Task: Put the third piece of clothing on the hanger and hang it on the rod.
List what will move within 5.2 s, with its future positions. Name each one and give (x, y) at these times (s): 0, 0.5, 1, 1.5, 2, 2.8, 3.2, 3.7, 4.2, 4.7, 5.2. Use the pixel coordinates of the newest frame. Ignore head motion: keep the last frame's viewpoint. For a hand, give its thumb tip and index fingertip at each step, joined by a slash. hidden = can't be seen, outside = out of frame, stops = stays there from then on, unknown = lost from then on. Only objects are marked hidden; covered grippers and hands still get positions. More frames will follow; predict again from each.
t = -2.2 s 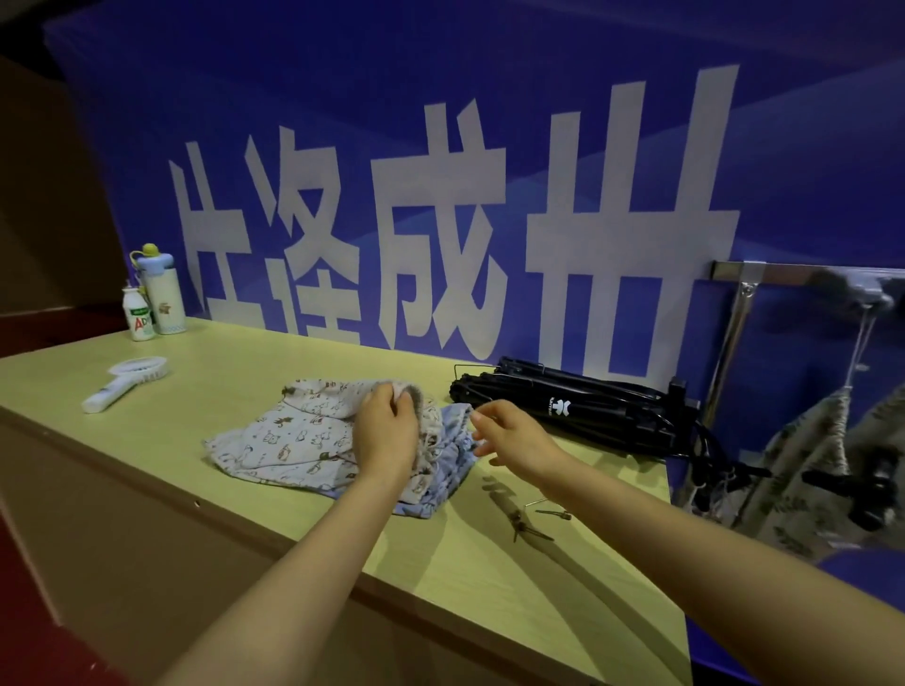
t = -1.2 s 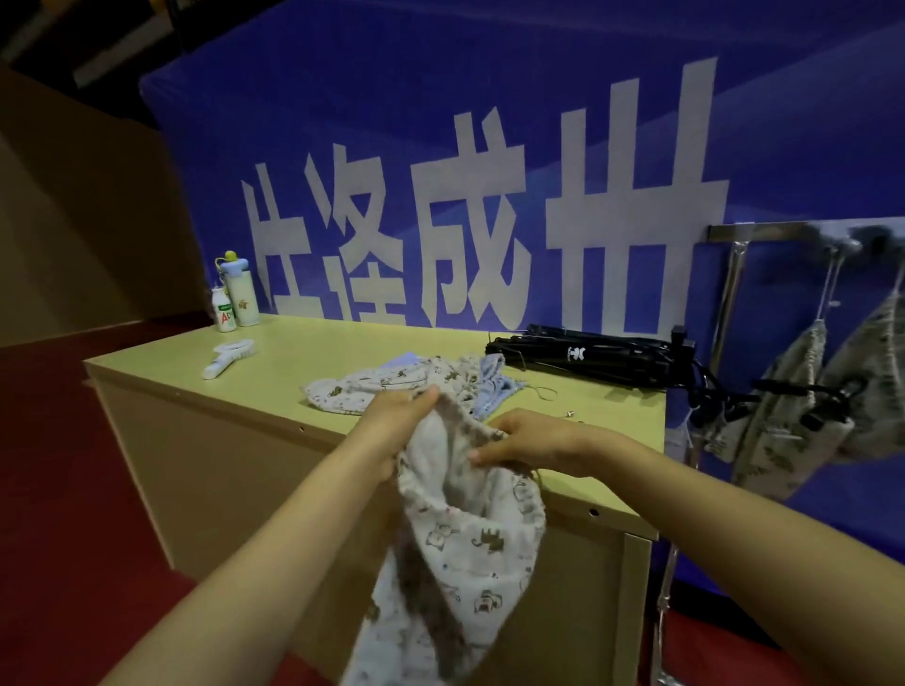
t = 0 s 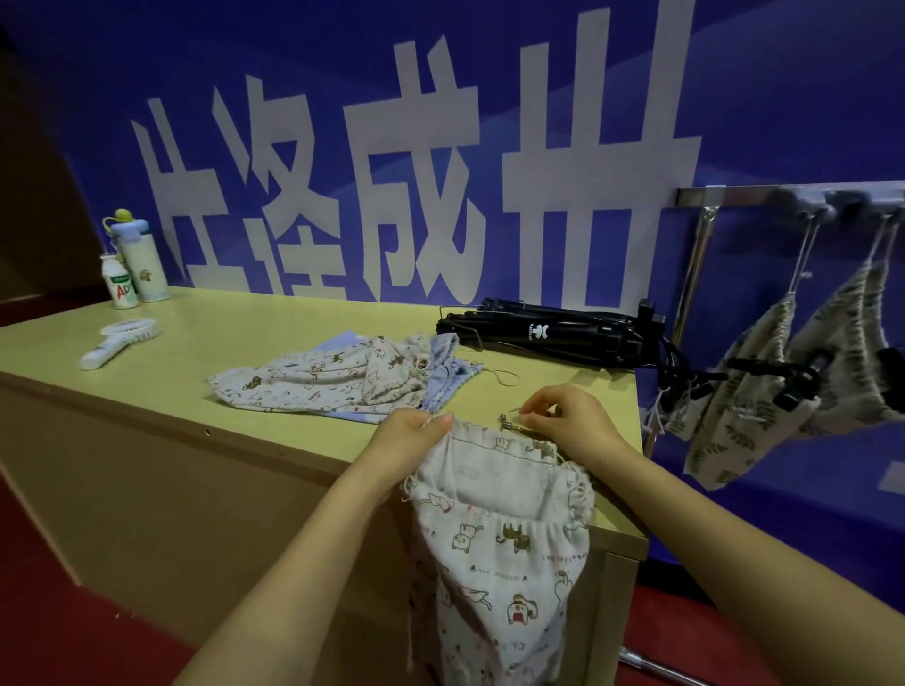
white animal-print drawstring bag: (495, 566) (495, 569) (495, 567) (481, 569) (377, 617) (448, 497) (449, 500) (451, 497) (425, 513) (402, 515) (410, 497)
black hand air pump: (563, 315) (563, 315) (563, 315) (563, 315) (563, 315) (562, 312) (558, 316) (539, 312) (526, 287) (505, 266) (472, 268)
small metal inflation needle: (520, 417) (509, 404) (495, 389) (480, 371) hidden hidden hidden hidden hidden hidden hidden
left hand: (451, 412)/(419, 434) (452, 411)/(418, 433) (452, 410)/(417, 432) (444, 403)/(428, 436) (389, 398)/(382, 445) (425, 371)/(423, 381) (425, 379)/(432, 392) (422, 377)/(420, 396) (387, 363)/(387, 383) (356, 363)/(356, 384) (370, 371)/(375, 388)
right hand: (518, 412)/(519, 410) (518, 414)/(527, 418) (500, 414)/(506, 411) (478, 374)/(478, 375) (379, 505)/(398, 530) (536, 336)/(536, 310) (530, 342)/(526, 315) (521, 322)/(528, 297) (528, 306)/(527, 271) (512, 288)/(507, 255) (484, 287)/(467, 257)

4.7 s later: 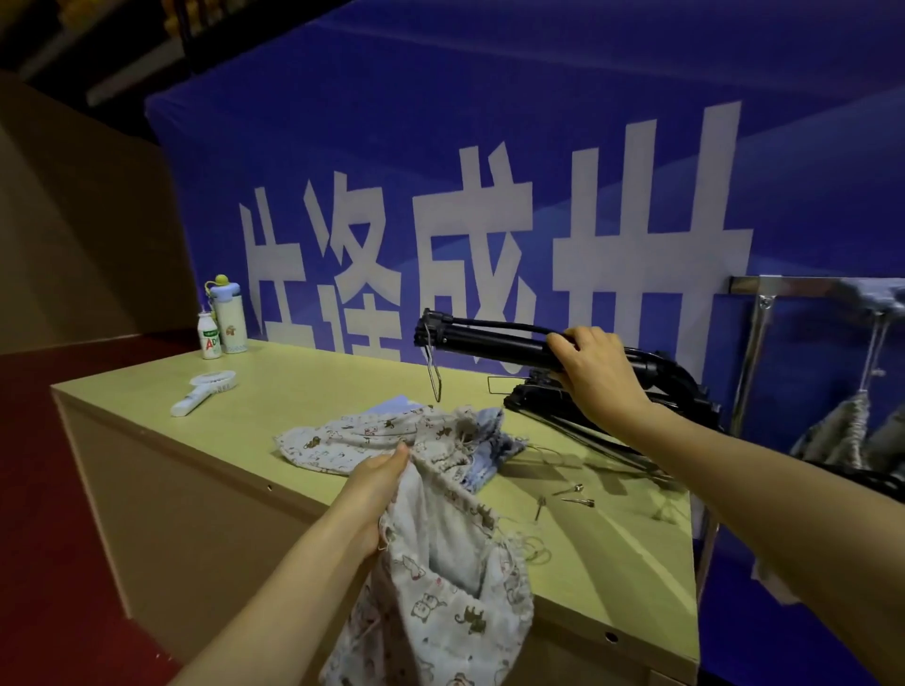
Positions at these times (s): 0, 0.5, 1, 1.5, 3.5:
white animal-print drawstring bag: (441, 594) (450, 575) (451, 585) (418, 583) (335, 523)
black hand air pump: (552, 352) (521, 349) (579, 303) (552, 345) (449, 552)
left hand: (408, 437)/(405, 454) (420, 443)/(423, 458) (435, 421)/(434, 438) (378, 428)/(392, 455) (296, 317)/(325, 338)
right hand: (558, 372)/(554, 341) (531, 367)/(516, 339) (574, 318)/(571, 287) (563, 361)/(544, 323) (448, 481)/(405, 453)

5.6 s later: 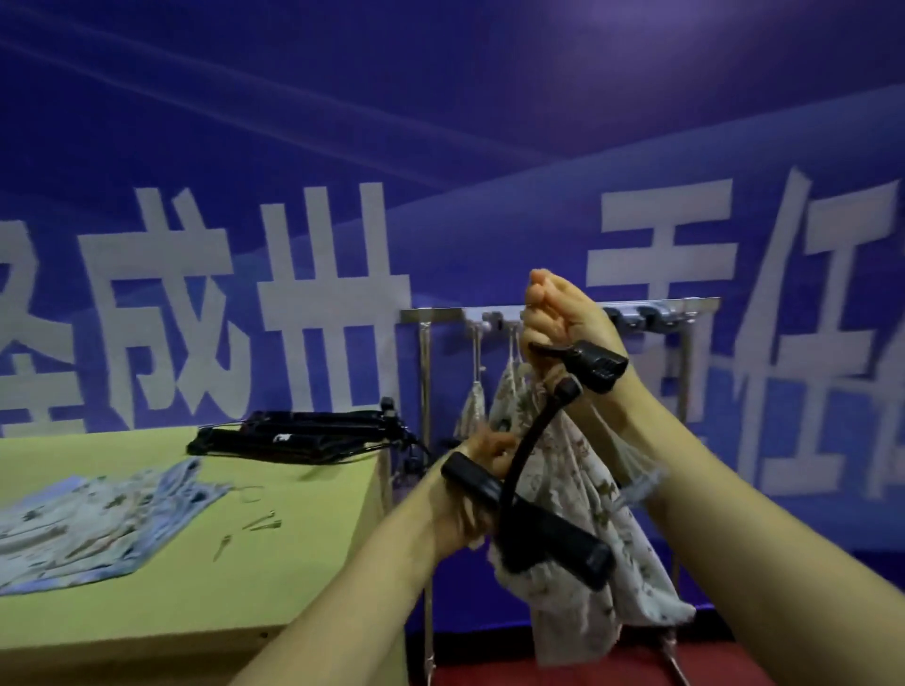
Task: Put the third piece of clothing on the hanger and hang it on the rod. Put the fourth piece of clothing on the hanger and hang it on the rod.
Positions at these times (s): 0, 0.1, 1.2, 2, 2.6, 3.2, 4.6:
white animal-print drawstring bag: (573, 516) (605, 498) (572, 422) (544, 433) (544, 433) hidden hidden
white cat-print drawstring bag: (64, 530) (64, 530) (64, 530) (64, 530) (64, 530) outside outside
black hand air pump: (530, 521) (549, 517) (551, 412) (541, 434) (541, 434) hidden hidden
left hand: (472, 422)/(509, 447) (456, 414)/(529, 445) (526, 390)/(536, 383) (504, 412)/(518, 408) (286, 476)/(303, 480) (127, 527)/(91, 543) (114, 526)/(120, 536)
right hand: (523, 284)/(527, 273) (573, 286)/(565, 281) (551, 314)/(552, 319) (565, 313)/(567, 313) (303, 421)/(308, 424) (208, 535)/(232, 522) (226, 502)/(222, 517)

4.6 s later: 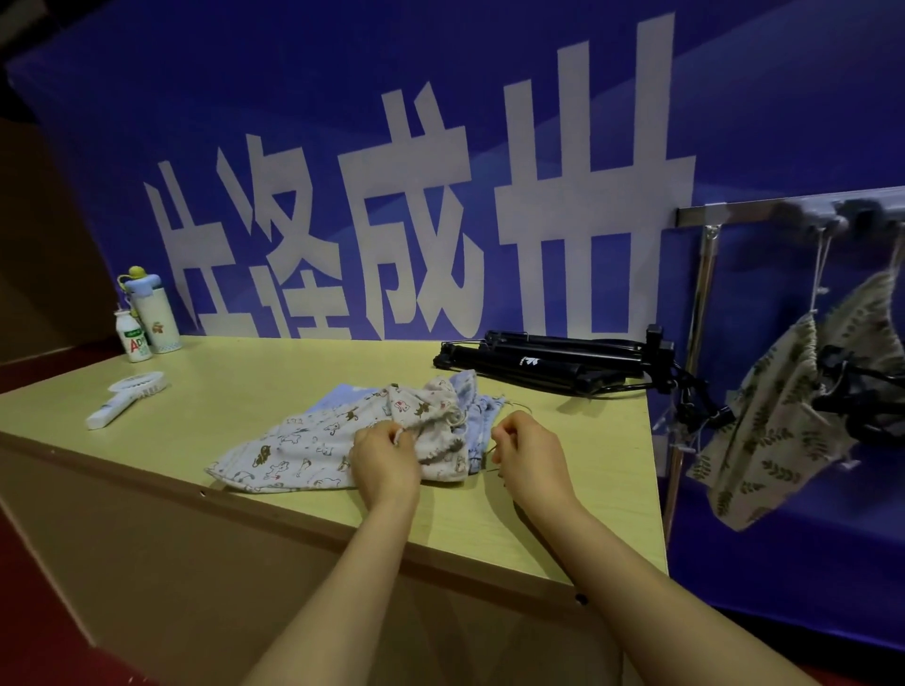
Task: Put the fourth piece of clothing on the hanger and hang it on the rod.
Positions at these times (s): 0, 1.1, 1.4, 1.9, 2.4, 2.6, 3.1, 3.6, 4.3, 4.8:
white cat-print drawstring bag: (332, 446) outside (325, 631) (448, 539) (456, 528) (452, 514) (432, 506) (329, 564) (257, 634) (349, 641)
black hand air pump: (534, 366) (534, 366) (534, 366) (536, 365) (532, 368) (535, 370) (521, 323) (486, 311) (409, 405) (349, 411)
left hand: (402, 428)/(406, 438) (253, 384)/(216, 437) (318, 366)/(303, 410) (433, 400)/(424, 429) (440, 415)/(420, 432) (461, 412)/(445, 445) (381, 396)/(398, 414) (257, 389)/(279, 420) (218, 387)/(191, 443) (287, 360)/(291, 385)
right hand: (502, 424)/(497, 439) (282, 496)/(283, 505) (330, 479)/(366, 504) (537, 358)/(546, 347) (523, 374)/(538, 359) (531, 375)/(545, 367) (532, 330)/(543, 310) (528, 336)/(526, 291) (464, 397)/(430, 358) (324, 506)/(330, 520)

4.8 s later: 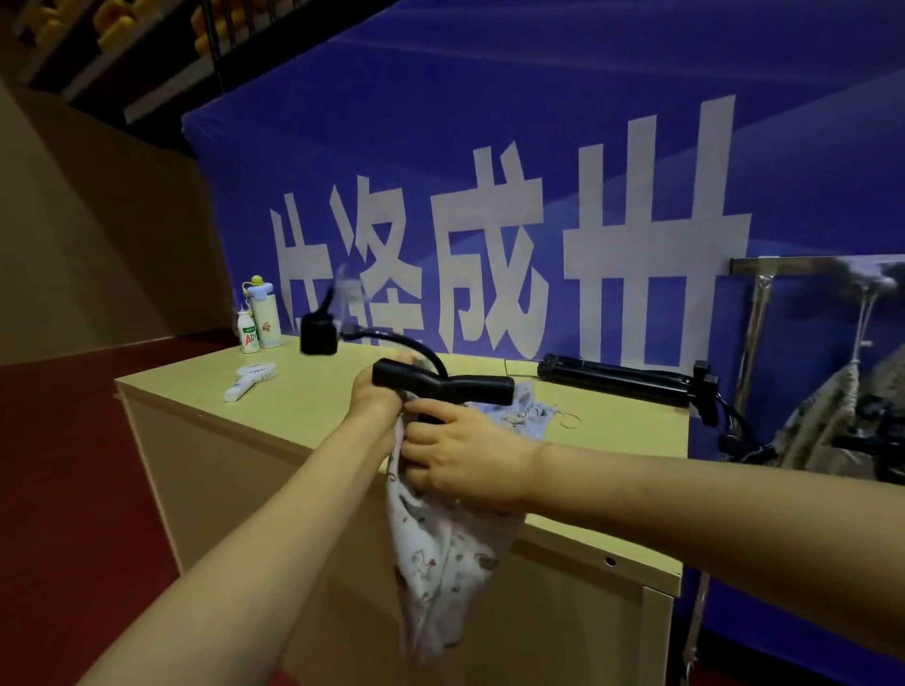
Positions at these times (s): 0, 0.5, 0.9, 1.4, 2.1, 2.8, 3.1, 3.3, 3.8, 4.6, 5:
white cat-print drawstring bag: (445, 545) (435, 512) (426, 485) (432, 505) (473, 482) outside outside outside outside outside outside
black hand air pump: (438, 403) (469, 484) (498, 558) (513, 570) (556, 612) outside outside outside outside outside outside
right hand: (432, 458)/(430, 471) (492, 337)/(481, 312) (408, 408)/(429, 396) (444, 345)/(441, 374) (513, 234)/(498, 277) outside outside outside outside outside outside

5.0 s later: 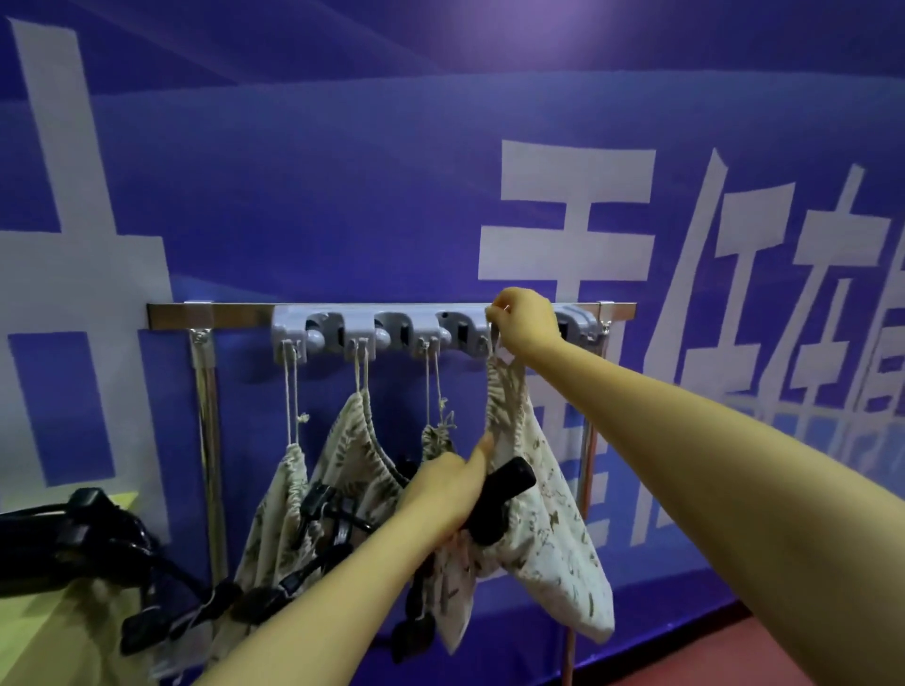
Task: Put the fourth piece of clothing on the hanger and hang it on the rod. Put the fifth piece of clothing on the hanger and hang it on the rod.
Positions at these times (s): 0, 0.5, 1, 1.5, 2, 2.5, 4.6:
white cat-print drawstring bag: (540, 516) (526, 536) (474, 501) (474, 501) hidden hidden hidden
black hand air pump: (495, 498) (493, 516) (498, 552) (498, 552) hidden hidden hidden
left hand: (487, 432)/(468, 487) (485, 443)/(469, 506) (446, 509)/(425, 533) outside unknown
right hand: (492, 306)/(492, 318) (505, 335)/(498, 351) (459, 339)/(476, 368) outside outside outside unknown

